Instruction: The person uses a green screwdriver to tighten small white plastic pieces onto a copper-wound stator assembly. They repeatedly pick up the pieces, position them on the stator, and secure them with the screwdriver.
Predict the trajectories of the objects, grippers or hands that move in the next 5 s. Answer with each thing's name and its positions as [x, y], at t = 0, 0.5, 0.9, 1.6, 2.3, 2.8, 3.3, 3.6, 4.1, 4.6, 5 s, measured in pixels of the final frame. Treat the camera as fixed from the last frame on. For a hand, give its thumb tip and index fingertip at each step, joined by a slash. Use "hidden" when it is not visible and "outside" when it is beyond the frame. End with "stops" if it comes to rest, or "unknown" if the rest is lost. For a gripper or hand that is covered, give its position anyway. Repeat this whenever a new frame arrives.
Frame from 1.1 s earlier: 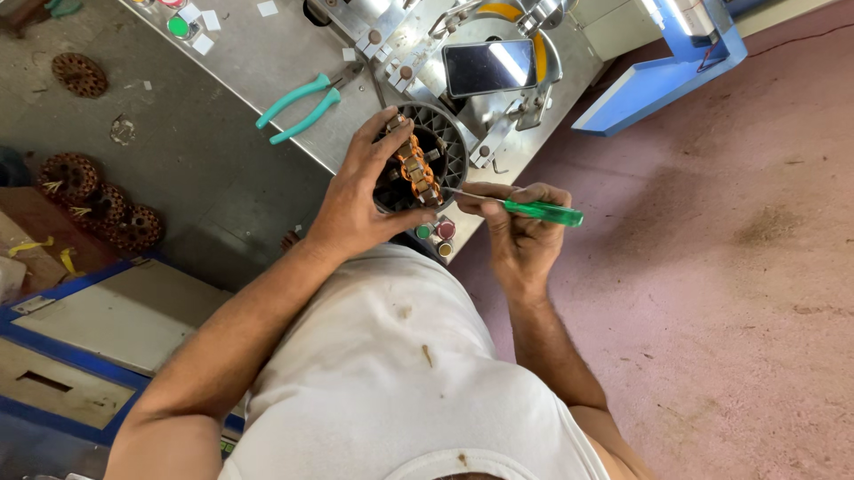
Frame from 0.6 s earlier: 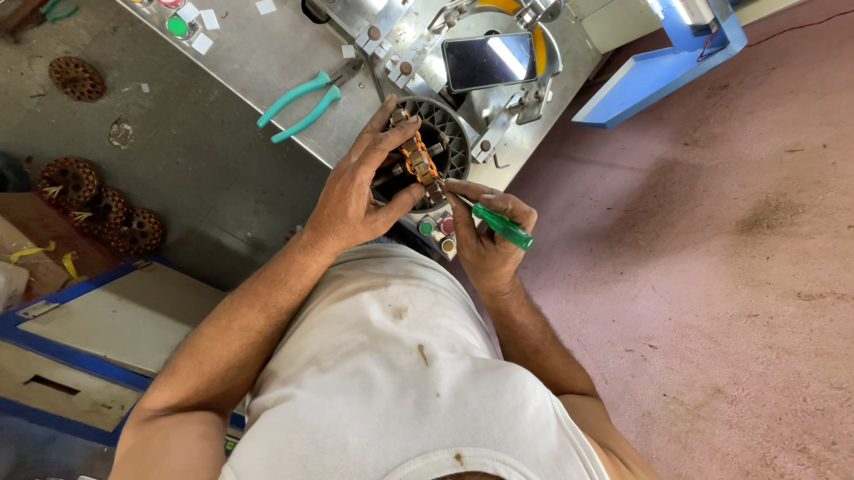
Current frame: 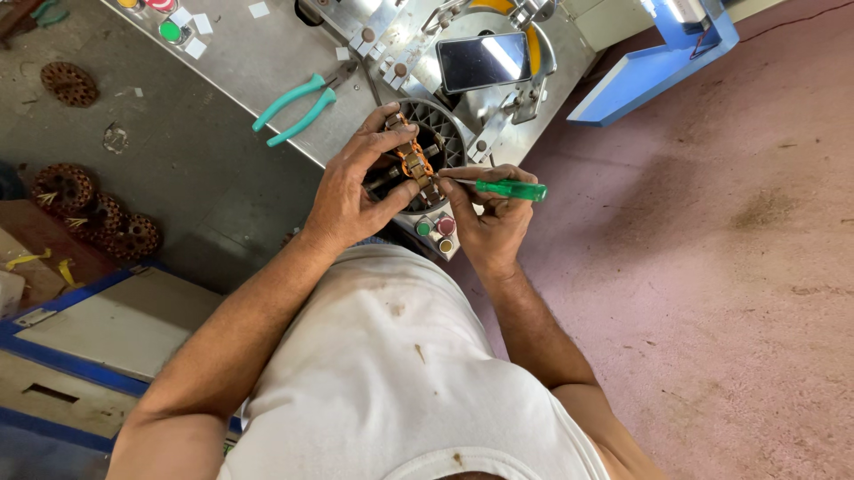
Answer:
green-handled screwdriver: [495, 187] [463, 216] [439, 226] [276, 248] [328, 192] [387, 183] [463, 181] [471, 200] [479, 199] stops
copper-wound stator: [414, 160] [402, 164] [395, 166] [382, 173] [384, 172] [389, 170] [396, 168] [409, 171] [421, 171] [427, 158] [427, 158]
left hand: [414, 190]/[413, 131] [410, 195]/[403, 136] [401, 195]/[383, 126] [412, 214]/[370, 206] [410, 208]/[375, 201] [416, 210]/[375, 201] [414, 215]/[382, 195] [430, 235]/[372, 132] [430, 236]/[400, 122] [400, 203]/[366, 137] [439, 238]/[440, 223]
right hand: [450, 182]/[488, 173] [442, 182]/[477, 176] [453, 179]/[491, 170] [414, 183]/[435, 165] [412, 174]/[434, 140] [425, 168]/[459, 146] [457, 180]/[479, 163] [464, 224]/[472, 204] [414, 224]/[427, 215] [409, 219]/[419, 210] [459, 240]/[461, 225]

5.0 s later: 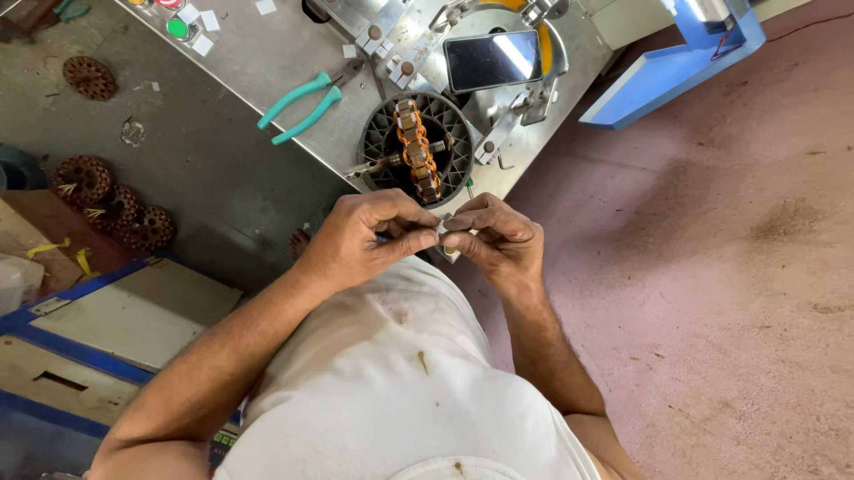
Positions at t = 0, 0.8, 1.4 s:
small white plastic piece: [442, 227] [443, 183] [433, 165]
left hand: [430, 238]/[432, 222] [417, 191]/[407, 176] [416, 180]/[413, 114]
right hand: [453, 239]/[455, 224] [448, 194]/[455, 180] [438, 173]/[443, 169]

